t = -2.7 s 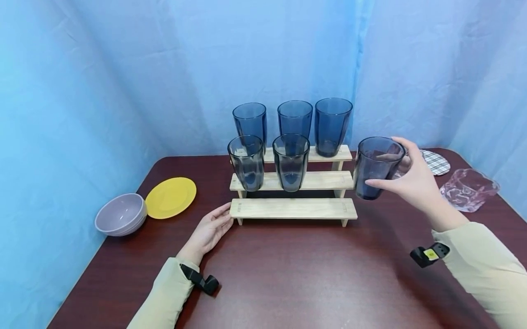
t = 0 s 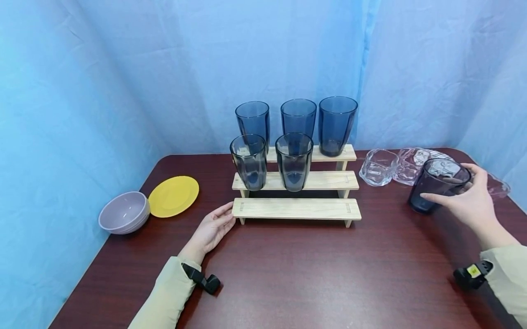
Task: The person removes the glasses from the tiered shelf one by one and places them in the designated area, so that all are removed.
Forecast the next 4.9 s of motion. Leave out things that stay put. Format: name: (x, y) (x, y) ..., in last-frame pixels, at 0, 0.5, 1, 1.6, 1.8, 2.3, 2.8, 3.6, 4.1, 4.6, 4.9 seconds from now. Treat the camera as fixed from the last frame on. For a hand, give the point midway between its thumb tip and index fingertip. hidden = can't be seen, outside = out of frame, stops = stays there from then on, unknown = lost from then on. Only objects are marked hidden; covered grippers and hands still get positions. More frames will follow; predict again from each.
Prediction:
right hand: (444, 177) (448, 176) (453, 175) (459, 174) (460, 174) (462, 171) (470, 166) (403, 167) (360, 169) (326, 160) (311, 160)

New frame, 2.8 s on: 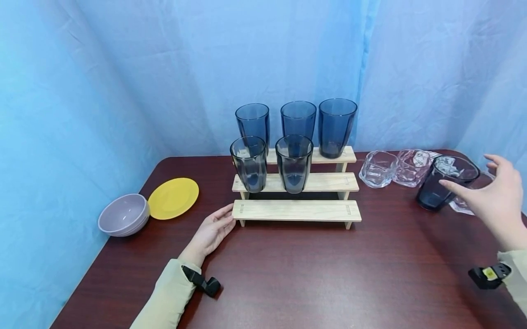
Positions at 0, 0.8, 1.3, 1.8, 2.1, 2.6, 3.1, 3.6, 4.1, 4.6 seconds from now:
right hand: (470, 167) (403, 168) (360, 170) (326, 162) (311, 161) (304, 159) (303, 157) (302, 158) (303, 161) (305, 162)

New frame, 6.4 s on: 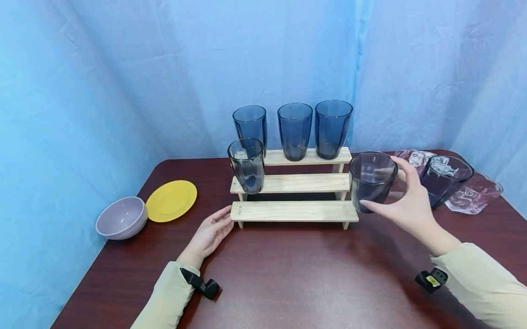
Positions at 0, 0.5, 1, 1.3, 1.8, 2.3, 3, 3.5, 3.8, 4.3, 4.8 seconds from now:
smoky gray glass tumbler: (371, 182) (390, 183) (401, 188) (400, 190) (399, 188) (400, 188) (400, 182) stops
right hand: (380, 182) (400, 180) (410, 178) (409, 180) (407, 181) (413, 182) (413, 177) (413, 174) (414, 174) (416, 175) (420, 173)

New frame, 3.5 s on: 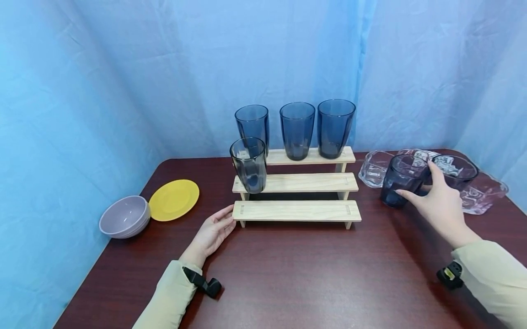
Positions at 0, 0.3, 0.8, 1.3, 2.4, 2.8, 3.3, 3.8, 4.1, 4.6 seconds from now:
right hand: (417, 174) (417, 173) (420, 174) (424, 173) (328, 160) (299, 158) (275, 157) (263, 158) stops

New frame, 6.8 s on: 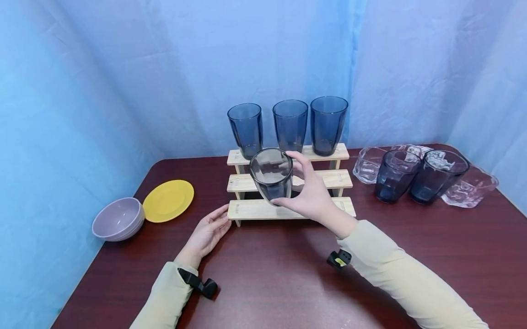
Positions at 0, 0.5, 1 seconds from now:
smoky gray glass tumbler: (273, 175) (313, 180) (368, 172)
right hand: (284, 177) (324, 181) (379, 174)

